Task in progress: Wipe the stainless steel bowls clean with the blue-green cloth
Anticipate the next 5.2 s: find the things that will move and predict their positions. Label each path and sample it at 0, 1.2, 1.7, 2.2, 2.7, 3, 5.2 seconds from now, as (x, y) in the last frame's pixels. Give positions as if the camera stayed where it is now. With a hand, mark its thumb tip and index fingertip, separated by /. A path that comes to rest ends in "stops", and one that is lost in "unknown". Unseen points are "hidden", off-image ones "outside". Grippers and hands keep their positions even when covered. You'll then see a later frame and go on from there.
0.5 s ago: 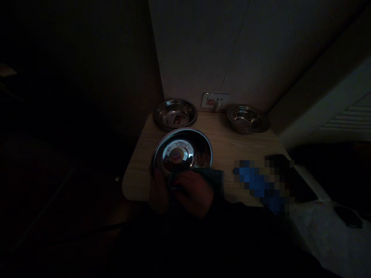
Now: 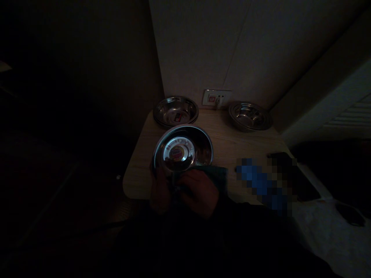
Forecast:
blue-green cloth: (208, 176) (212, 173) (205, 173) (211, 170) (207, 172) (204, 172) (200, 178)
left hand: (157, 168)/(158, 160) (158, 166)/(155, 156) (157, 166)/(156, 161) (157, 165)/(154, 156) (173, 166)/(161, 149) (163, 163)/(160, 153) unknown
right hand: (179, 191)/(175, 186) (183, 190)/(178, 184) (179, 189)/(175, 184) (186, 189)/(181, 183) (183, 189)/(176, 183) (179, 192)/(172, 185) (176, 187)/(167, 180)

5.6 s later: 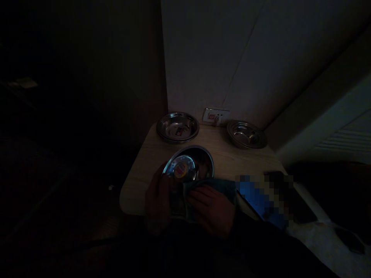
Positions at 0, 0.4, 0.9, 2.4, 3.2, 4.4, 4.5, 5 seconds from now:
stainless steel bowl with round sticker: (187, 176) (190, 168) (184, 173) (186, 175) (185, 172) (182, 172) (181, 171) (187, 166)
blue-green cloth: (214, 188) (212, 189) (215, 181) (207, 183) (200, 168) (208, 183) stops
left hand: (164, 175)/(166, 164) (174, 174)/(166, 159) (162, 175)/(165, 169) (167, 178)/(163, 171) (160, 170)/(166, 166) (160, 167)/(164, 160) (160, 164)/(164, 158) (172, 171)/(168, 165)
right hand: (192, 210)/(184, 198) (187, 205)/(181, 194) (199, 202)/(190, 195) (190, 200)/(177, 198) (172, 177)/(165, 172) (182, 211)/(175, 194) (180, 207)/(172, 195) (183, 201)/(176, 188)

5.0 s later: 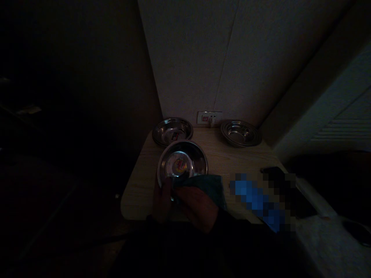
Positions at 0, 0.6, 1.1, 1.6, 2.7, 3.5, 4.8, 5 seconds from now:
stainless steel bowl with round sticker: (183, 170) (187, 174) (187, 180) (187, 180) (186, 180) (184, 178) stops
blue-green cloth: (203, 185) (214, 184) (219, 183) (220, 187) (222, 185) (221, 176) (211, 170) (208, 177)
left hand: (167, 176)/(165, 170) (168, 185)/(165, 175) (172, 189)/(166, 175) (173, 191)/(165, 176) (174, 191)/(165, 176) (173, 189)/(164, 176) (169, 189)/(163, 176) (168, 189)/(162, 176)
right hand: (179, 204)/(172, 192) (190, 205)/(180, 195) (195, 199)/(188, 191) (195, 195)/(189, 185) (195, 190)/(190, 181) (195, 181)/(190, 171) (196, 189)/(188, 182) (193, 203)/(182, 194)

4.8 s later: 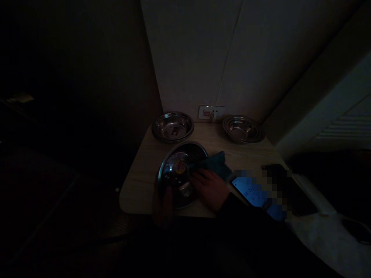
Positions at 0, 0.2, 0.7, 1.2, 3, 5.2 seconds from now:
blue-green cloth: (211, 166) (208, 173) (206, 179) (203, 183) (207, 182) (200, 190)
left hand: (168, 184)/(162, 171) (167, 184)/(161, 170) (162, 179)/(164, 174) (167, 178)/(157, 166) (157, 177)/(167, 175) (156, 182)/(163, 176)
right hand: (195, 184)/(187, 177) (192, 198)/(181, 189) (191, 205)/(181, 197) (183, 201)/(174, 191) (186, 207)/(174, 199) (175, 212)/(168, 197)

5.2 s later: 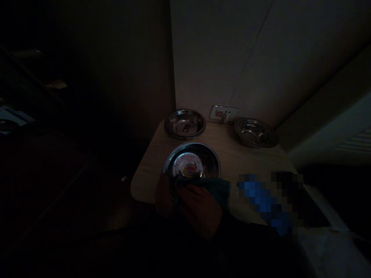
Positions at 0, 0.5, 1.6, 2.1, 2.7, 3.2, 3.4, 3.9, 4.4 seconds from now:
stainless steel bowl with round sticker: (191, 171) (195, 173) (198, 177) stops
blue-green cloth: (209, 188) (214, 186) (220, 181) (221, 181) (217, 177) (219, 177) (218, 177) (218, 179) (218, 182)
left hand: (166, 175)/(172, 171) (168, 177)/(173, 175) (172, 175)/(176, 171) (174, 174)/(179, 174) (170, 175)/(175, 174) (171, 175)/(177, 171) (170, 175)/(177, 171) (171, 174)/(178, 169) (171, 175)/(173, 175)
right hand: (182, 205)/(176, 190) (189, 203)/(181, 193) (205, 205)/(199, 197) (204, 203)/(198, 197) (197, 200)/(191, 197) (194, 198)/(190, 197) (193, 197)/(191, 198) (193, 199)/(190, 198) (193, 199)/(186, 194)

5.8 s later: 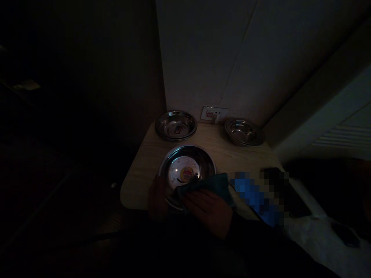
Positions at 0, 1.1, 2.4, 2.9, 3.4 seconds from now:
blue-green cloth: (210, 186) (208, 190) (198, 187) (209, 183) (203, 186)
right hand: (191, 207)/(181, 199) (188, 207)/(178, 197) (170, 203)/(162, 188) (198, 208)/(187, 201) (175, 208)/(167, 194)

